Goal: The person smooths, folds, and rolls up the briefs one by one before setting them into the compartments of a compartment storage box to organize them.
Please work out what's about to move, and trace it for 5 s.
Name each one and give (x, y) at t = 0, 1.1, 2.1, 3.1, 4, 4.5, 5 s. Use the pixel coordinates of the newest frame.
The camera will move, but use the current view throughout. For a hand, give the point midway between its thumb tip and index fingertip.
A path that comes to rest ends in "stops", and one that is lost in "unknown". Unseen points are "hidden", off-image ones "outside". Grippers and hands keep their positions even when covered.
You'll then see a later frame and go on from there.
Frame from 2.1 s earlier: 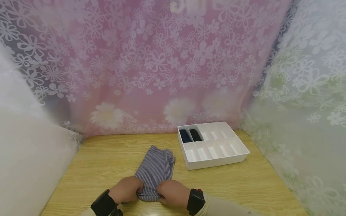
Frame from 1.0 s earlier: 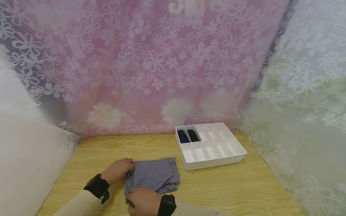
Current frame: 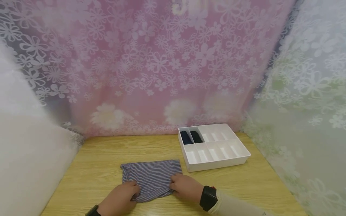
left hand: (140, 200) (138, 190) (140, 166) (144, 177) (144, 181) (155, 199) unknown
right hand: (174, 191) (177, 184) (169, 164) (175, 174) (174, 171) (165, 164) (162, 161)

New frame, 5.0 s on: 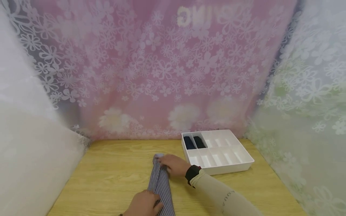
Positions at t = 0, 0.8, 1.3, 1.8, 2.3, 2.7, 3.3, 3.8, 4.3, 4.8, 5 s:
striped gray briefs: (160, 185) (160, 183) (159, 182) (159, 181) (157, 178) (159, 177) (159, 173) (160, 169) (155, 179) stops
right hand: (166, 165) (167, 203) (165, 210) (167, 198) (162, 195) (162, 196) (162, 185) (162, 180) (162, 182) (160, 181) (159, 179)

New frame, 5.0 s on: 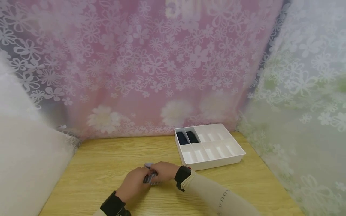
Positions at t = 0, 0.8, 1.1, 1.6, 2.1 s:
striped gray briefs: (150, 175) (151, 176) (150, 175) (148, 174) (157, 151)
left hand: (154, 179) (153, 177) (153, 176) (155, 173) (155, 139)
right hand: (153, 176) (156, 178) (155, 176) (155, 175) (161, 155)

